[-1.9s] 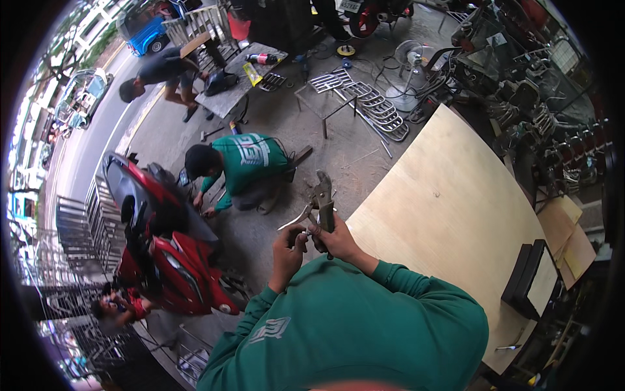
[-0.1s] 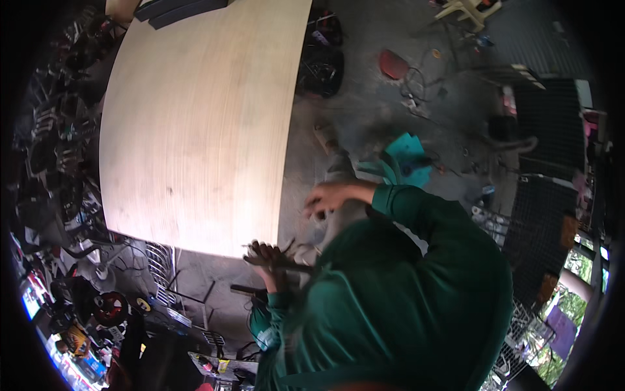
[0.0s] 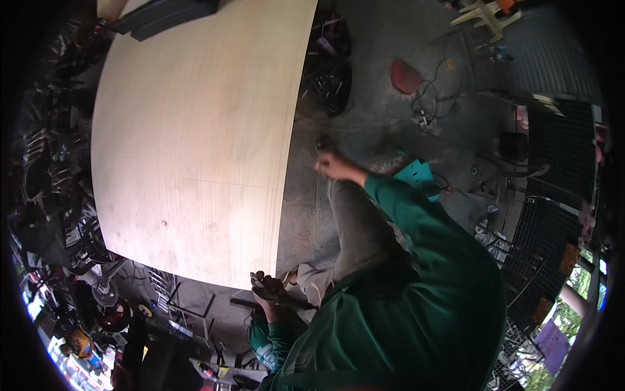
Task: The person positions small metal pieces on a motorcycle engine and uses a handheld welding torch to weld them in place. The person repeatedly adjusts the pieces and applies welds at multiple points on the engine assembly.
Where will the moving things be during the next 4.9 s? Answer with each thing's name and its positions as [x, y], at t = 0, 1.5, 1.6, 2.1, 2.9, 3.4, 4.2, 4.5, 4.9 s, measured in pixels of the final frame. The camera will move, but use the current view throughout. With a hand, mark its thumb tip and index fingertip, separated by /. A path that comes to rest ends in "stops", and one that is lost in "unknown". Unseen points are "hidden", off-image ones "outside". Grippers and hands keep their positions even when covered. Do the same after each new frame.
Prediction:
locking pliers: [280, 296] [259, 376] [249, 382] [179, 371] [124, 382] [104, 295] [65, 300] hidden hidden
short threaded metal stud: hidden hidden hidden hidden [131, 379] [99, 340] [74, 324] [67, 318] [59, 312]
left hand: [264, 287]/[269, 284] [254, 364]/[250, 364] [240, 369]/[237, 370] [170, 362]/[169, 362] [133, 384]/[130, 377] [98, 343]/[100, 339] [78, 316]/[79, 317] [64, 313]/[66, 313] [59, 314]/[61, 313]
right hand: [318, 161]/[320, 162] [244, 371]/[253, 362] [222, 381]/[232, 373] [153, 371]/[159, 366] [123, 356]/[132, 354] [102, 297]/[101, 286] [76, 315]/[81, 318] [62, 312]/[60, 312] [57, 313]/[57, 316]

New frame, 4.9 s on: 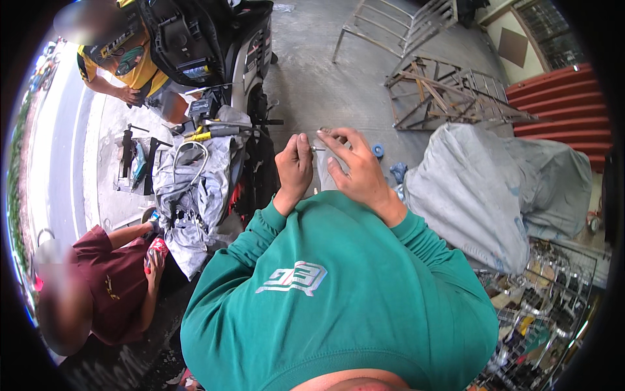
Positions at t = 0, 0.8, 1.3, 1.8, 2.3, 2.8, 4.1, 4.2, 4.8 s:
short threaded metal stud: [317, 149] [344, 19] outside outside outside outside [273, 70] [266, 79] [226, 157]
small metal nut: hidden hidden outside outside outside hidden [272, 56] [266, 63] [201, 147]
left hand: [305, 136]/[306, 149] [331, 14]/[336, 27] outside/[319, 0] outside outside outside [271, 71]/[281, 77] [259, 91]/[280, 89] [222, 170]/[235, 157]
right hand: [333, 167]/[318, 144] [346, 17]/[344, 19] outside outside outside outside [273, 61]/[264, 65] [267, 71]/[257, 75] [209, 143]/[208, 149]

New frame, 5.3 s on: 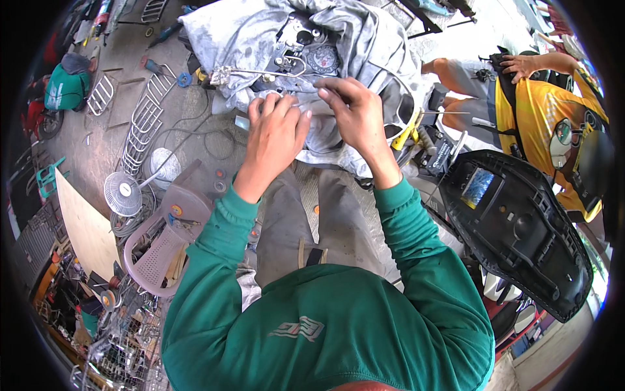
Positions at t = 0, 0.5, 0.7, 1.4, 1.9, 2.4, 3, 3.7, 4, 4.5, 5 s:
short threaded metal stud: hidden hidden hidden [305, 137] [302, 139] [280, 131] [322, 125] [365, 121] [329, 128] [288, 94] [284, 93]
small metal nut: [318, 89] [280, 90] [279, 91] [279, 86] [275, 85] [281, 89] hidden hidden hidden hidden hidden
left hand: [306, 119]/[293, 121] [299, 138]/[287, 139] [299, 140]/[287, 141] [299, 137]/[288, 143] [296, 140]/[284, 144] [279, 133]/[272, 127] [388, 169]/[393, 159] [362, 128]/[362, 122] [338, 130]/[331, 122] [303, 127]/[290, 102] [296, 133]/[289, 113]
right hand: [324, 96]/[322, 88] [288, 96]/[292, 90] [288, 98]/[296, 94] [287, 95]/[297, 93] [284, 96]/[297, 94] [313, 83]/[316, 85] [407, 157]/[395, 155] [388, 119]/[386, 111] [346, 118]/[337, 116] [303, 101]/[303, 93] [292, 102]/[299, 100]

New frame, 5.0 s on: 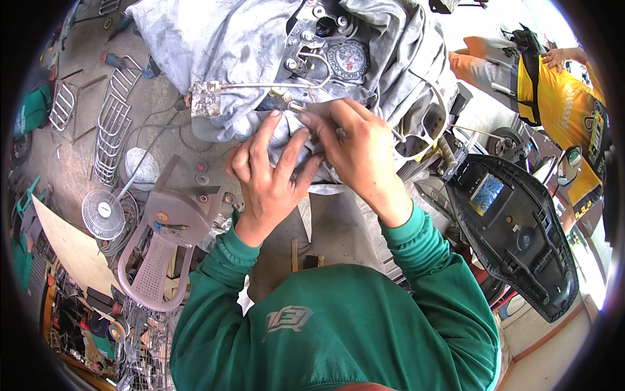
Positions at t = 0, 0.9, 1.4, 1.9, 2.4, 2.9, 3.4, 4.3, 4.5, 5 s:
left hand: [311, 156]/[303, 133] [304, 156]/[304, 134] [306, 156]/[305, 134] [300, 156]/[301, 133] [303, 155]/[303, 133] [301, 154]/[300, 135] [302, 155]/[302, 133] [305, 155]/[298, 130] [307, 155]/[293, 131] [302, 141]/[284, 119]
right hand: [310, 123]/[318, 118] [302, 111]/[326, 128] [303, 106]/[323, 121] [312, 120]/[319, 119] [307, 109]/[318, 111] [302, 118]/[319, 122] [308, 112]/[325, 114] [304, 115]/[316, 122] [303, 114]/[317, 114] [306, 114]/[318, 115]

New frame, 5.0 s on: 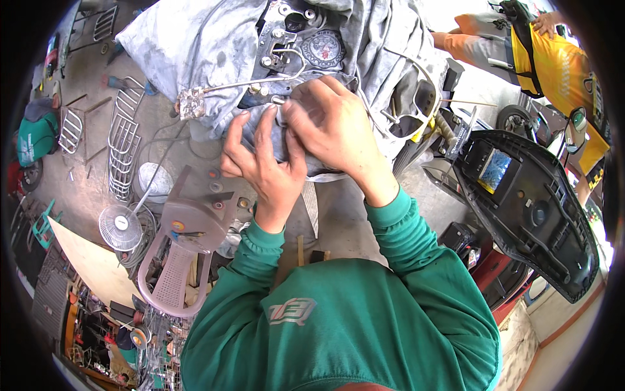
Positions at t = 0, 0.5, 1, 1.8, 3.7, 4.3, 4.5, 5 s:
yellow welding electrode holder: hidden [434, 123] [434, 123] [434, 123] [434, 123] [431, 124] [456, 153] [454, 194]
white-framed sunglasses: [415, 111] [415, 111] [415, 111] [425, 98] hidden hidden hidden hidden
left hand: [291, 133]/[270, 113] [290, 130]/[260, 116] [287, 150]/[252, 132] [294, 201]/[275, 185] [452, 329]/[465, 293] [284, 105]/[253, 109] [283, 108]/[219, 115] [282, 109]/[196, 129]
right hand: [289, 106]/[302, 106] [283, 110]/[294, 106] [273, 110]/[288, 106] [380, 118]/[389, 116] [502, 190]/[504, 171] [412, 150]/[429, 138] [429, 169]/[448, 153] [433, 225]/[425, 189]

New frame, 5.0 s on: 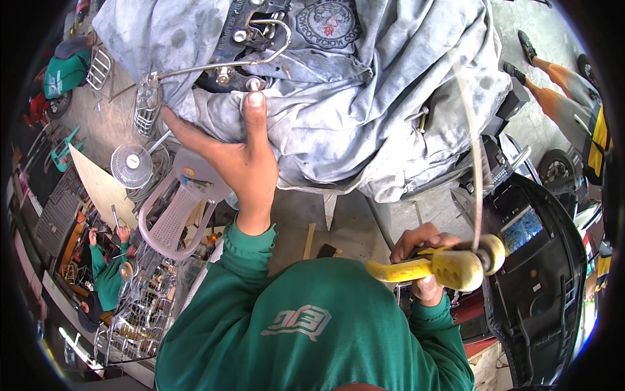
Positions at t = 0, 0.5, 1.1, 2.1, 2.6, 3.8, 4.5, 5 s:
yellow welding electrode holder: [449, 268] [388, 171] [371, 176] [378, 171] [384, 174] [392, 175] [373, 171] [394, 174]
left hand: [263, 96]/[169, 109] [247, 97]/[167, 106] [246, 96]/[167, 105] [247, 97]/[166, 106] [243, 98]/[169, 98] [245, 97]/[171, 91] [244, 111]/[163, 108] [246, 97]/[171, 93]
right hand: [414, 283]/[427, 234] [354, 286]/[399, 174] [339, 275]/[381, 172] [343, 266]/[389, 165] [342, 266]/[391, 167] [344, 268]/[389, 167] [334, 256]/[388, 160] [347, 266]/[394, 171]

